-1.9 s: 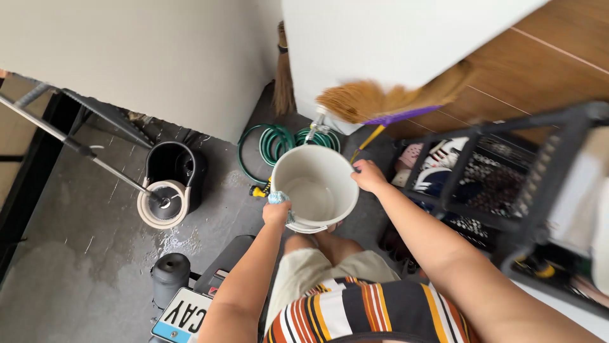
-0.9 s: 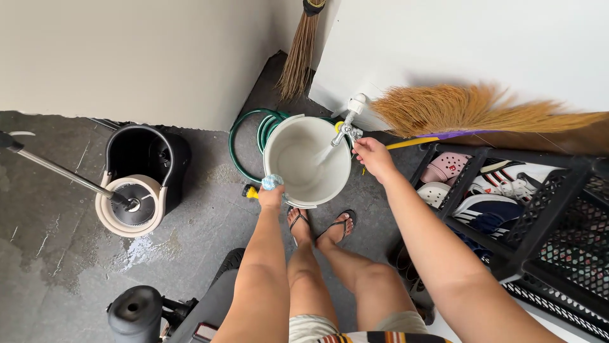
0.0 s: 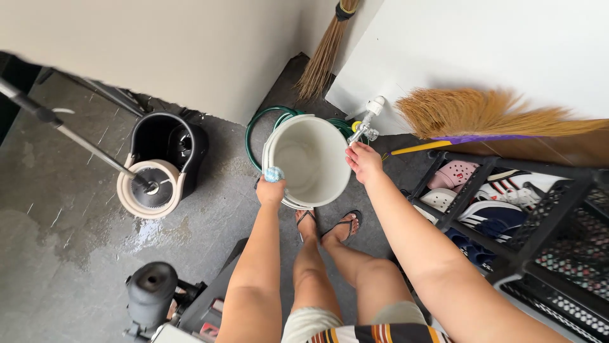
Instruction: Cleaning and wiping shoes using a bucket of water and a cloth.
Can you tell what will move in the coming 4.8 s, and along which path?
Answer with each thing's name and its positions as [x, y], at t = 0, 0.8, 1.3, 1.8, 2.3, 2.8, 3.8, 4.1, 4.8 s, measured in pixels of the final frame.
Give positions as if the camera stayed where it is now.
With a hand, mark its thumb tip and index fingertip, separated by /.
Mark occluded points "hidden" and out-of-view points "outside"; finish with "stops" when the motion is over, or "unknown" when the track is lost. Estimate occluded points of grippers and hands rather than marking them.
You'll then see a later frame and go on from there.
white plastic bucket: [307, 162] [258, 189] [164, 285] [46, 291] outside outside outside outside outside
blue and white striped cloth: [273, 174] [214, 258] outside outside outside outside outside outside outside
left hand: [285, 181]/[273, 174] [237, 262]/[227, 249] outside outside outside outside outside outside outside
right hand: [354, 144]/[354, 142] [337, 202]/[330, 209] [262, 280]/[249, 283] [141, 280]/[139, 284] [53, 308]/[50, 306] [4, 274]/[5, 277] outside outside outside

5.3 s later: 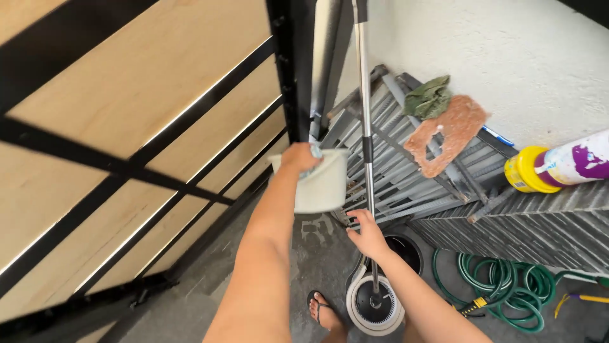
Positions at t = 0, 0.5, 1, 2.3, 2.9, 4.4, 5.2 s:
white plastic bucket: [312, 179] [310, 185] [313, 187] [346, 227] outside outside outside
blue and white striped cloth: [314, 154] [305, 195] [327, 151] [296, 325] outside outside outside
left hand: [323, 161]/[312, 151] [314, 197]/[306, 188] [332, 164]/[322, 155] [290, 312]/[306, 308] outside outside outside
right hand: [347, 231]/[349, 214] [355, 242]/[355, 232] [356, 243]/[355, 233] [413, 245]/[413, 224] outside outside outside

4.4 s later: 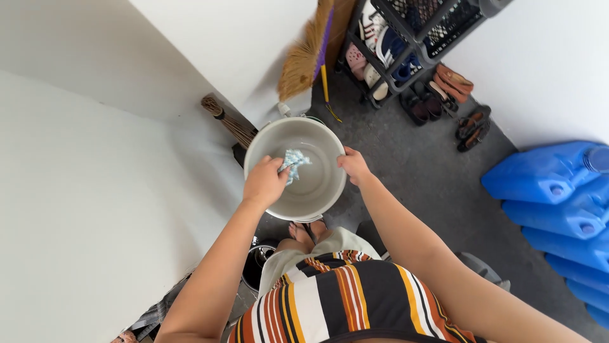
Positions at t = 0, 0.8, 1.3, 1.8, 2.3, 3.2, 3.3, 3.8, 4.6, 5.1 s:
white plastic bucket: [296, 169] [313, 153] [293, 141] [302, 136] [293, 191] [305, 171] [305, 168] [303, 166] [307, 160] [307, 160]
blue and white striped cloth: [294, 164] [308, 157] [295, 149] [304, 143] [301, 202] [307, 178] [307, 174] [306, 168] [313, 163] [313, 164]
left hand: [291, 169]/[286, 168] [275, 182]/[274, 187] [273, 178]/[268, 175] [299, 181]/[296, 182] [309, 215]/[306, 217] [314, 188]/[312, 190] [314, 188]/[311, 190] [317, 186]/[313, 189] [324, 175]/[320, 178] [325, 172]/[321, 176]
right hand: [339, 163]/[333, 150] [365, 154]/[357, 140] [338, 120]/[327, 113] [327, 94]/[318, 94] [316, 125]/[312, 126] [295, 133]/[299, 134] [295, 131]/[298, 132] [323, 140]/[319, 136] [351, 139]/[344, 137] [359, 142]/[352, 140]

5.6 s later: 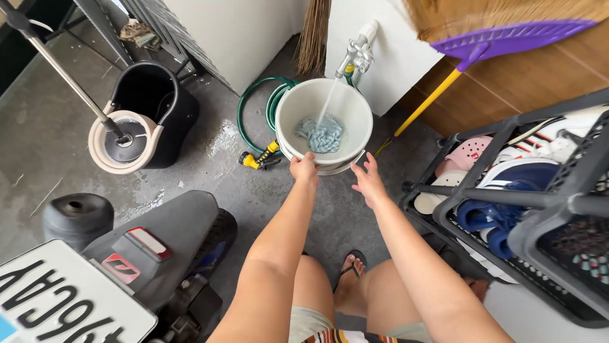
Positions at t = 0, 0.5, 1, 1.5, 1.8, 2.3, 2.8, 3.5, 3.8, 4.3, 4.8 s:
white plastic bucket: [324, 125] [316, 123] [322, 127] [323, 129] [321, 138] [322, 132] [317, 127] stops
left hand: [313, 155]/[308, 152] [307, 153]/[301, 151] [307, 152]/[304, 147] [315, 159]/[313, 161] [306, 155]/[280, 135] [304, 156]/[286, 141] [308, 143]/[309, 139] [311, 148]/[313, 137] [317, 144]/[314, 137] [319, 131]/[320, 124] [317, 146]/[322, 136]
right hand: [352, 164]/[369, 153] [346, 142]/[365, 138] [340, 152]/[362, 132] [348, 154]/[372, 136] [336, 148]/[350, 129] [331, 165]/[330, 169] [328, 164]/[329, 167] [332, 163]/[332, 164] [330, 163]/[331, 165] [327, 161]/[324, 163] [329, 165]/[326, 167]

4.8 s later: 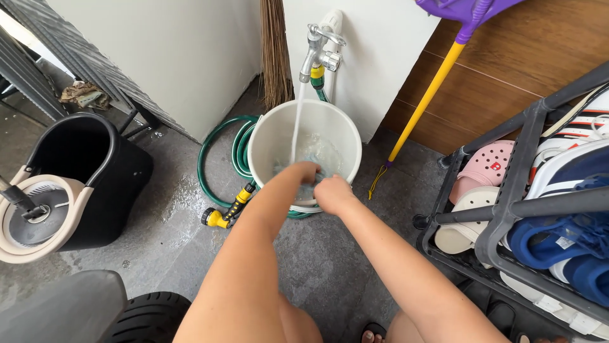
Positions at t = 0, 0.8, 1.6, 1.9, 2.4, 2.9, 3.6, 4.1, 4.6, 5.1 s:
blue and white striped cloth: [314, 177] [320, 160] [313, 176] [302, 163] [308, 169] [308, 161] [298, 170] [308, 182] [308, 169] [307, 172]
left hand: [308, 180]/[312, 168] [321, 155]/[313, 146] [317, 193]/[324, 179] [316, 182]/[324, 175] [290, 170]/[308, 152] [311, 185]/[315, 161] [304, 150]/[311, 149] [302, 185]/[301, 178] [312, 181]/[318, 158] [303, 163]/[314, 148]
right hand: [325, 199]/[321, 202] [326, 197]/[326, 199] [327, 202]/[324, 205] [327, 203]/[322, 206] [326, 200]/[320, 203] [326, 202]/[318, 204] [327, 199]/[323, 201] [328, 205]/[320, 205] [325, 212]/[325, 209] [321, 209]/[325, 203]

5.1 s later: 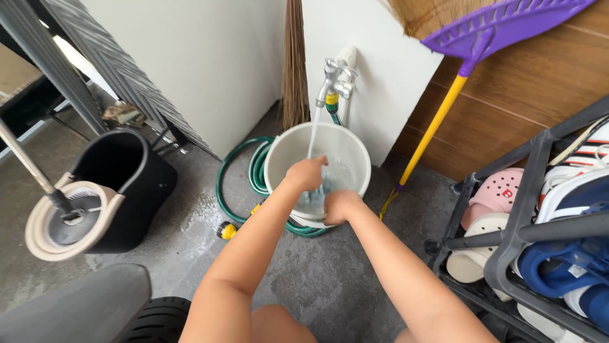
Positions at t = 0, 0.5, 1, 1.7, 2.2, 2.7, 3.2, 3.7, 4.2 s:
white plastic bucket: [317, 173] [320, 174] [321, 175] [336, 176] [390, 238] [384, 256] stops
blue and white striped cloth: [317, 187] [321, 186] [324, 185] [336, 185] [394, 242] [386, 246] [383, 250] [386, 274] [390, 274]
left hand: [313, 178]/[325, 164] [347, 99]/[353, 74] [293, 103]/[303, 90] [293, 183]/[291, 170] [343, 237]/[342, 226] [366, 247]/[372, 241] [365, 252]/[366, 244] [372, 266]/[373, 261] [397, 261]/[388, 257]
right hand: [330, 223]/[334, 218] [334, 217]/[329, 211] [337, 216]/[332, 211] [363, 218]/[352, 220] [408, 289]/[397, 289] [394, 298]/[384, 294] [391, 311]/[380, 306] [394, 300]/[383, 298] [396, 301]/[385, 300]

